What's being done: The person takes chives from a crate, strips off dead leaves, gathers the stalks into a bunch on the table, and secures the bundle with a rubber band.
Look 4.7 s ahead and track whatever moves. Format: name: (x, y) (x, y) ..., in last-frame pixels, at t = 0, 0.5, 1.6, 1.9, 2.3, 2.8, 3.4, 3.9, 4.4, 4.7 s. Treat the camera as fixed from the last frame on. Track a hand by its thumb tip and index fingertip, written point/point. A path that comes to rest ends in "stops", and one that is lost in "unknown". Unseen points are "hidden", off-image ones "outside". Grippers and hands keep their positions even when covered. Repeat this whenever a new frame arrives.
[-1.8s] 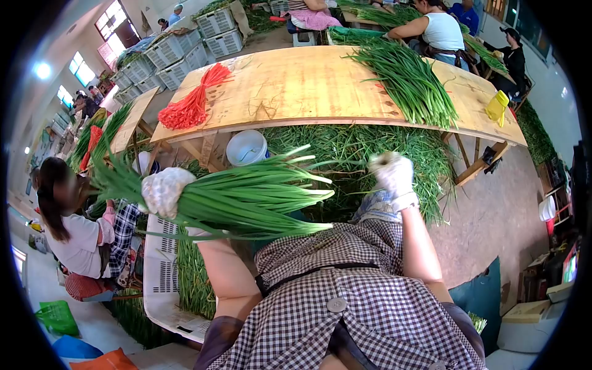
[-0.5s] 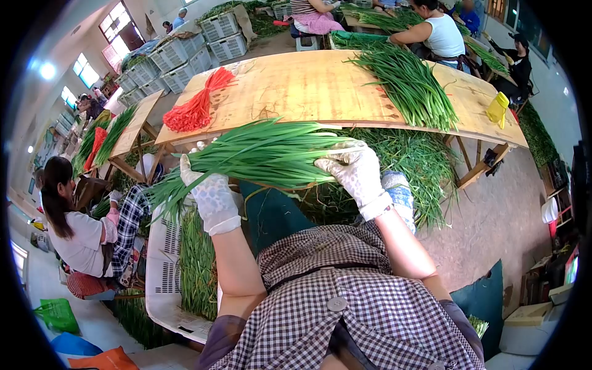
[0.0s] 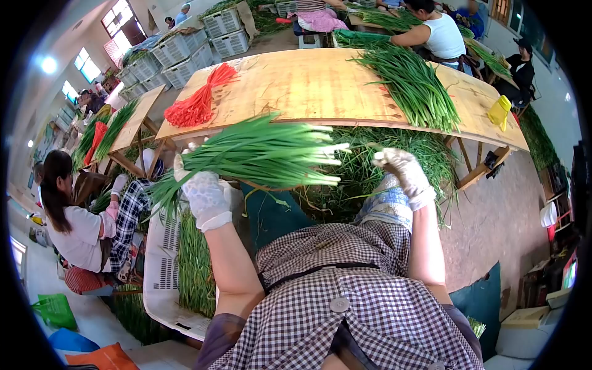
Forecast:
bunch of green chives: (252, 157) (258, 151) (257, 158) (261, 165) (258, 160) (259, 148) (250, 138) (258, 147) (252, 138) (252, 140)
left hand: (179, 156)/(185, 146) (205, 169)/(203, 148) (183, 157)/(190, 159) (187, 156)/(194, 158) (213, 165)/(209, 145) (200, 155)/(198, 138) (206, 159)/(197, 148) (206, 157)/(199, 142) (188, 153)/(188, 138) (181, 148)/(191, 134)
right hand: (385, 152)/(379, 153) (341, 158)/(337, 151) (386, 153)/(387, 152) (351, 159)/(354, 144) (372, 138)/(367, 143) (330, 167)/(329, 159) (324, 168)/(322, 159) (363, 164)/(355, 160) (303, 172)/(296, 169) (339, 271)/(326, 272)

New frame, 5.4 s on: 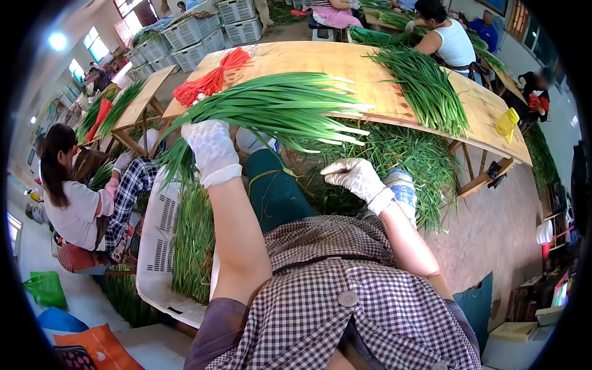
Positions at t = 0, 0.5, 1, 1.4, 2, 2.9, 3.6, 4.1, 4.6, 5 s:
bunch of green chives: (264, 106) (256, 125) (253, 134) (264, 80) (325, 64) stops
fan-shaped bunch of trimmed chives: hidden hidden hidden hidden hidden (302, 116) (285, 122) (255, 107) (283, 82) (283, 93)
left hand: (185, 110)/(194, 96) (173, 111)/(180, 110) (160, 116)/(168, 126) (203, 25)/(212, 30) (273, 85)/(276, 88) (301, 132)/(303, 132) (302, 130)/(308, 130) (271, 105)/(275, 106) (292, 93)/(294, 95) (310, 103)/(316, 107)
right hand: (329, 178)/(327, 173) (341, 171)/(336, 169) (345, 153)/(342, 146) (329, 102)/(313, 99) (351, 94)/(348, 86) (319, 142)/(316, 145) (319, 135)/(314, 138) (332, 162)/(339, 163) (324, 113)/(331, 114) (333, 111)/(335, 112)

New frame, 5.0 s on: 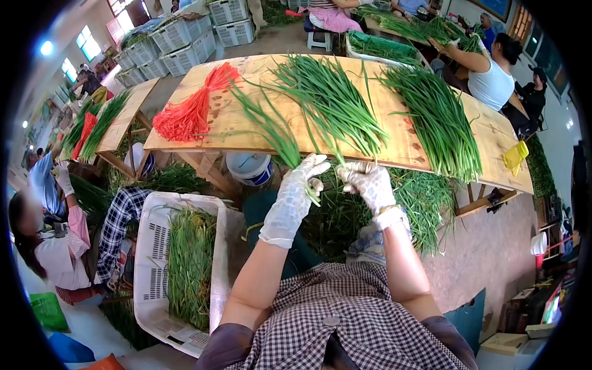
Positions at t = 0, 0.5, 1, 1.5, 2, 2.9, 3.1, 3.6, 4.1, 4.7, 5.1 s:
fan-shaped bunch of trimmed chives: (279, 141) (278, 145) (268, 147) (286, 148) (262, 146) (277, 161) (280, 163) (258, 120) (287, 153) (276, 149) (288, 158)
left hand: (312, 156)/(319, 159) (309, 163)/(309, 162) (295, 150)/(297, 152) (319, 160)/(320, 160) (291, 150)/(293, 147) (319, 180)/(313, 172) (324, 184)/(318, 177) (295, 130)/(302, 129) (329, 174)/(326, 172) (321, 172)/(314, 169) (325, 182)/(320, 179)
right hand: (341, 171)/(342, 168) (339, 217)/(339, 214) (341, 215)/(344, 215) (351, 173)/(358, 176) (344, 213)/(348, 211) (343, 192)/(333, 194) (334, 195)/(332, 193) (365, 174)/(369, 170) (338, 199)/(343, 193) (347, 204)/(342, 204) (342, 198)/(341, 197)

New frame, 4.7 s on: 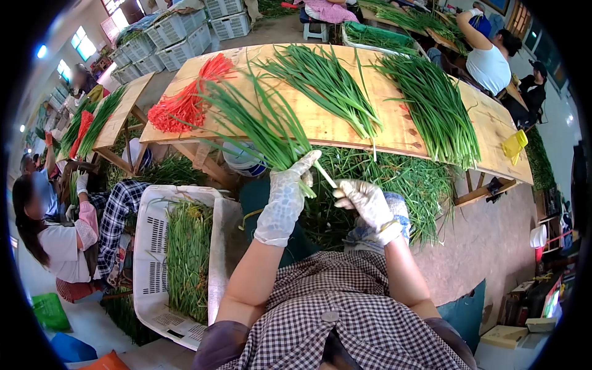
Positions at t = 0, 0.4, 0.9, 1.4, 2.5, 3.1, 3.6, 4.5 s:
fan-shaped bunch of trimmed chives: (268, 134) (281, 143) (269, 148) (247, 128) (286, 137) (260, 122) (284, 134) (287, 132)
left hand: (314, 156)/(307, 153) (319, 167)/(314, 164) (316, 168)/(315, 163) (289, 136)/(289, 135) (324, 163)/(315, 158) (289, 138)/(294, 138) (317, 159)/(312, 155) (323, 157)/(318, 155)
right hand: (341, 188)/(337, 189) (336, 183)/(336, 181) (366, 164)/(359, 163) (349, 198)/(347, 191) (331, 179)/(329, 176) (336, 151)/(342, 153) (329, 176)/(327, 174) (337, 179)/(339, 176)

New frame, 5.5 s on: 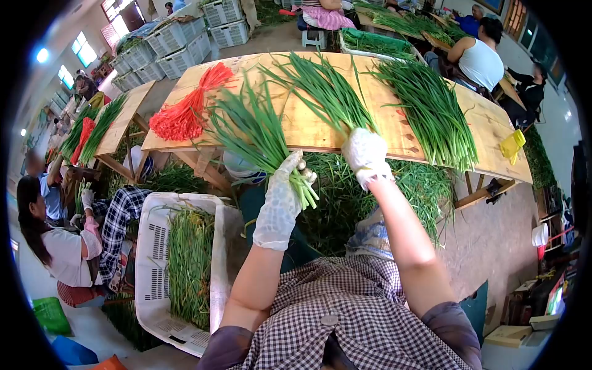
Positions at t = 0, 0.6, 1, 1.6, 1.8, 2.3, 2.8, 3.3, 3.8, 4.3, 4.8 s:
fan-shaped bunch of trimmed chives: (261, 139) (273, 150) (266, 148) (280, 141) (271, 141) (293, 146) (280, 136) (268, 136) (261, 138) (286, 143) (281, 136)
left hand: (296, 155)/(301, 152) (311, 174)/(307, 170) (293, 161)/(304, 158) (324, 176)/(313, 173) (316, 174)/(304, 172) (331, 188)/(326, 177) (323, 153)/(323, 157) (299, 154)/(311, 143) (298, 158)/(304, 151) (323, 170)/(318, 166) (324, 169)/(316, 166)
right hand: (350, 141)/(353, 143) (327, 192)/(331, 193) (361, 191)/(365, 194) (329, 187)/(331, 184) (332, 200)/(337, 200) (333, 202)/(330, 198) (370, 163)/(376, 162) (360, 120)/(361, 123) (356, 184)/(365, 181) (332, 181)/(334, 181) (337, 188)/(337, 188)

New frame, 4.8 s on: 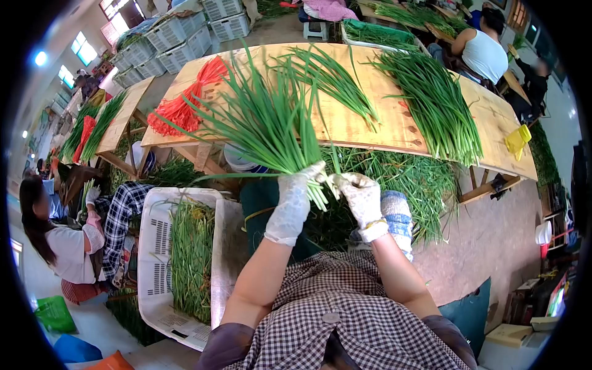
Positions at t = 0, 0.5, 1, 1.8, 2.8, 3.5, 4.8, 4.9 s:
bunch of green chives: (340, 83) (334, 80) (319, 86) (334, 81) (331, 83) (330, 82) (334, 87) (334, 87)
fan-shaped bunch of trimmed chives: (278, 129) (268, 117) (270, 127) (275, 132) (276, 123) (269, 128) (270, 126) (276, 125)
left hand: (322, 163)/(313, 159) (312, 141)/(317, 141) (320, 149)/(322, 148) (320, 162)/(320, 157) (328, 145)/(326, 144) (321, 149)/(321, 147) (312, 162)/(307, 155) (315, 163)/(310, 155)
right hand: (335, 183)/(336, 182) (374, 131)/(376, 133) (361, 126)/(370, 126) (356, 179)/(351, 185) (376, 131)/(378, 137) (379, 104)/(385, 106) (353, 201)/(357, 195) (355, 173)/(356, 166)

